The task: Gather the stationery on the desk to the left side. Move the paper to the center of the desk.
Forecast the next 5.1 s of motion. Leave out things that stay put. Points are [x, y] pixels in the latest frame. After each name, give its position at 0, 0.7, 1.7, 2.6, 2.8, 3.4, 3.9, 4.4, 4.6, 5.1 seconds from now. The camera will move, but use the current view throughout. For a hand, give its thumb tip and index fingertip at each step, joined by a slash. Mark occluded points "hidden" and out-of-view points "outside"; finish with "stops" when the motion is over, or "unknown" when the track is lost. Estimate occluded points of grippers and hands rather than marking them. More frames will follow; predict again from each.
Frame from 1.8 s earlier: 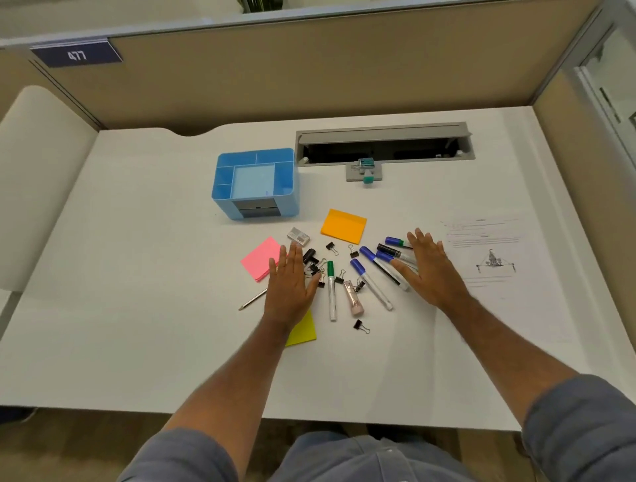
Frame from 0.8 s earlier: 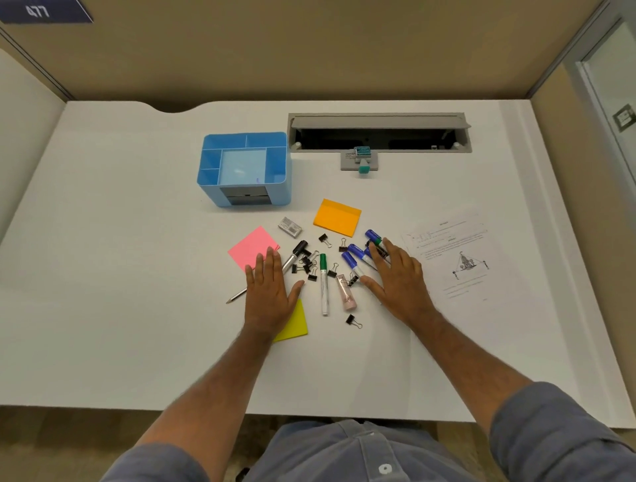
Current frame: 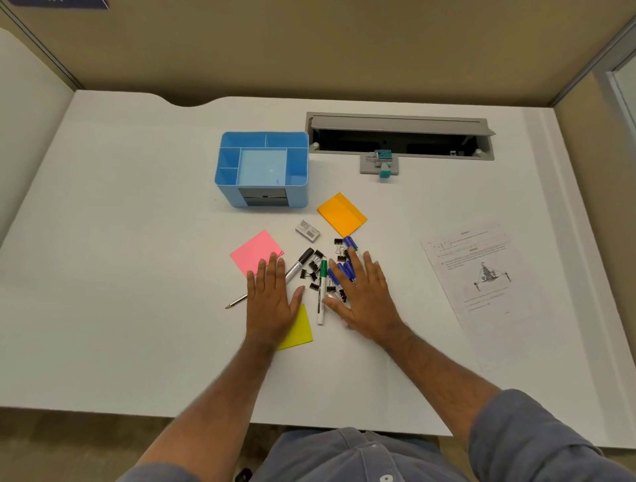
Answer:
orange sticky note pad: [342, 215] [342, 215] [342, 215] [342, 215] [342, 215] [336, 215] [314, 240] [299, 259] [291, 259] [258, 254]
pink sticky note pad: [256, 253] [201, 258] [165, 255] [158, 250] stops
yellow sticky note pad: [297, 329] [248, 324] [194, 322] [168, 332] [181, 331] stops
small white eraser: [307, 231] [307, 231] [295, 219] [244, 236] [242, 233] stops
black binder clip: [371, 331] [371, 331] [371, 331] [371, 331] [371, 331] [371, 331] [364, 308] [348, 276] [336, 278] hidden
blue-capped marker with green band: [352, 244] [270, 236] [209, 228] [209, 228] [213, 225] [230, 239] stops
green-capped marker: [322, 291] [264, 293] [216, 263] [173, 276] [186, 293] stops
thick black-capped marker: [296, 266] [242, 266] [198, 265] [177, 258] stops
thin ballpoint pen: [237, 301] [183, 307] [169, 292] [147, 289] stops
blue-capped marker: [334, 278] [282, 267] hidden hidden [204, 281] stops
blue-capped marker: [347, 270] hidden hidden hidden [210, 274] stops
bunch of black binder clips: [314, 271] [255, 277] [225, 244] [206, 239] stops
left hand: [298, 288]/[279, 261] [236, 285]/[230, 264] [267, 272]/[249, 247] [230, 270]/[212, 248] [261, 264]/[245, 238] [349, 246]/[339, 217] [328, 276]/[316, 248] [316, 308]/[303, 278] [309, 306]/[293, 279] [273, 291]/[255, 269]
right hand: [326, 297]/[336, 260] [263, 292]/[273, 256] [280, 249]/[291, 218] [255, 258]/[254, 230] [307, 269]/[305, 243] [366, 338]/[363, 308] [368, 314]/[362, 305] [353, 298]/[346, 280] [343, 301]/[338, 281] [288, 298]/[280, 273]

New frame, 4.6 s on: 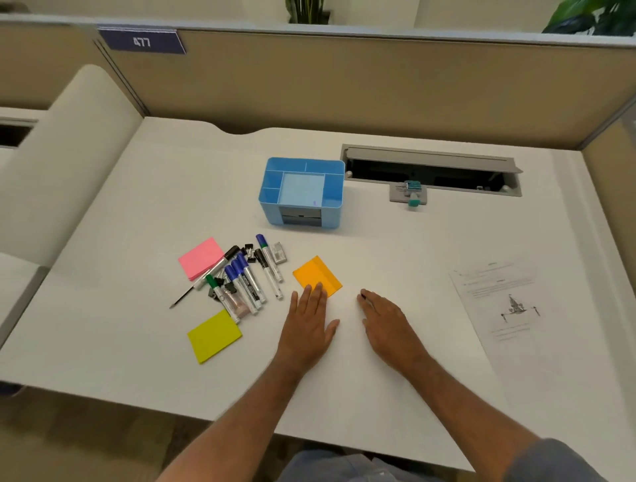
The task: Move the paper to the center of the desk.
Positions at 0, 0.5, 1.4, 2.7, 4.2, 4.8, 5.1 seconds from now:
orange sticky note pad: [317, 277] [286, 269] [279, 266] stops
printed paper sheet: [520, 318] [520, 318] [520, 318] [515, 325] [445, 277] [412, 305] [413, 306]
black binder clip: [363, 296] hidden hidden [295, 288] stops
left hand: [334, 321]/[321, 295] [302, 304]/[286, 282] [331, 296]/[317, 266] [470, 303]/[451, 270] [403, 276]/[396, 258] [373, 299]/[371, 279] [373, 301]/[370, 280]
right hand: [368, 319]/[364, 300] [315, 312]/[308, 288] [355, 305]/[354, 279] [532, 320]/[570, 301] [485, 275]/[495, 269] [448, 301]/[458, 305] [449, 305]/[459, 307]

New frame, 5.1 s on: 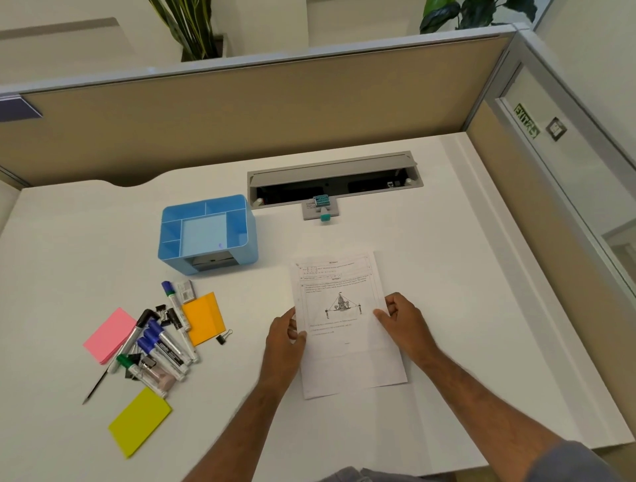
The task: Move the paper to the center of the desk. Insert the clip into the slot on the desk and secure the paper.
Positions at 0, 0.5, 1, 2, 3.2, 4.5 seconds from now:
teal and silver stamp: [323, 207] [323, 207] [323, 207] [325, 203] [329, 193] [324, 193]
left hand: [303, 330]/[297, 308] [307, 327]/[284, 304] [314, 261]/[298, 240] [316, 217]/[308, 196] [310, 187]/[310, 193] [309, 183]/[307, 193]
right hand: [377, 312]/[386, 311] [375, 312]/[387, 298] [337, 259]/[347, 252] [322, 211]/[331, 204] [327, 187]/[331, 182] [317, 189]/[323, 182]

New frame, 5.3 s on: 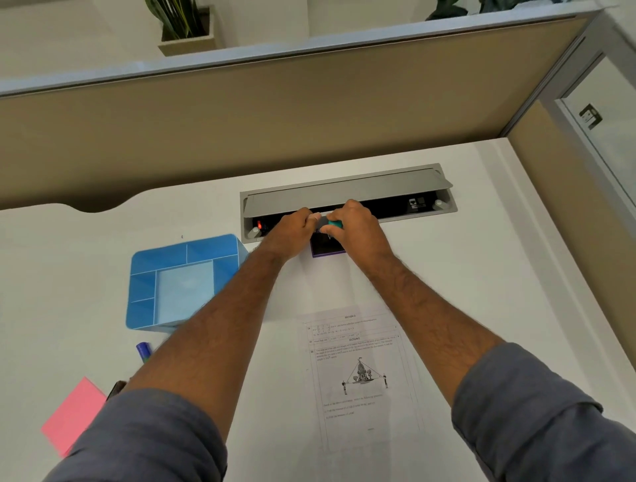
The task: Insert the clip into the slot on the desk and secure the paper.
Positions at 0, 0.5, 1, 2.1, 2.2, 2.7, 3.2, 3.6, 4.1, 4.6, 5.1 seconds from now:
teal and silver stamp: [334, 225] [351, 232] [386, 290] outside outside outside outside outside outside outside [469, 462]
left hand: [316, 214]/[314, 223] [310, 220]/[309, 226] [332, 286]/[317, 266] [357, 423]/[346, 375] stops
right hand: [324, 225]/[332, 213] [343, 232]/[350, 223] [375, 292]/[385, 282] outside/[435, 478] outside outside/[425, 461] outside/[425, 459] outside/[424, 465] outside/[425, 466] outside/[424, 462] [465, 458]/[473, 448]

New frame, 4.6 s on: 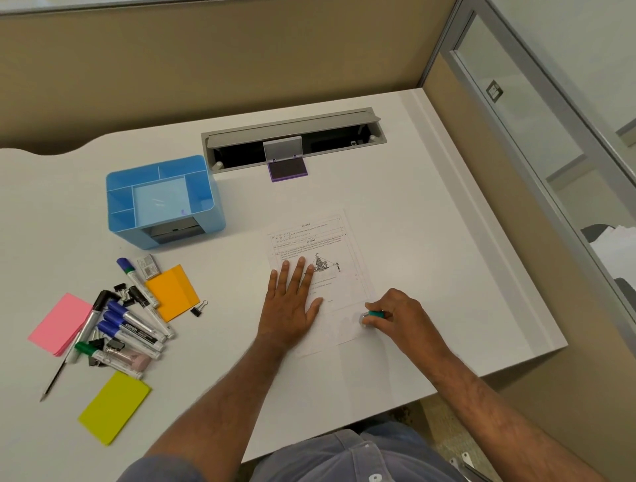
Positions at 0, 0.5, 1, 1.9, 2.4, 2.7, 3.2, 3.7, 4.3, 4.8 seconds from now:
teal and silver stamp: [374, 315] [394, 280] [372, 252] [331, 192] [329, 174] [317, 160] [300, 160] [293, 166] stops
left hand: [317, 298]/[307, 266] [317, 299]/[307, 267] [317, 292]/[309, 269] [291, 177]/[278, 143] [286, 177]/[279, 146] [289, 192]/[281, 164] [288, 193]/[276, 174] [290, 194]/[276, 175] [292, 198]/[275, 176] [287, 223]/[270, 200]
right hand: [364, 319]/[368, 305] [391, 278]/[396, 272] [390, 256]/[388, 255] [344, 193]/[344, 194] [341, 178]/[341, 179] [327, 164]/[331, 163] [296, 163]/[307, 162] [289, 171]/[300, 168] [295, 178]/[308, 170] [299, 197]/[307, 196]

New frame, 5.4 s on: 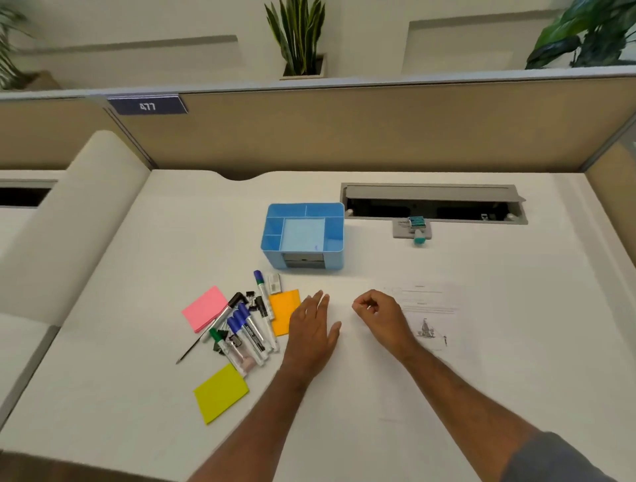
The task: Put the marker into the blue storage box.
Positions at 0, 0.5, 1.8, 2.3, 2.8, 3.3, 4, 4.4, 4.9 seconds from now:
blue-capped marker with green band: [263, 293] [263, 293] [266, 279] [314, 232] [339, 213] [335, 223] stops
slim black-capped marker: [267, 323] [267, 323] [262, 305] [290, 252] [327, 207] [328, 223] stops
left hand: [338, 321]/[325, 297] [265, 325]/[253, 312] [266, 313]/[252, 301] [289, 252]/[283, 247] [329, 205]/[322, 202] [312, 215]/[306, 204] [231, 312]/[231, 308] [238, 321]/[234, 315] [254, 318]/[240, 309]
right hand: [356, 304]/[356, 305] [292, 304]/[294, 306] [266, 297]/[279, 291] [305, 245]/[308, 233] [331, 223]/[335, 212] [337, 219]/[340, 209] [259, 320]/[262, 322] [251, 324]/[259, 318] [257, 330]/[268, 320]

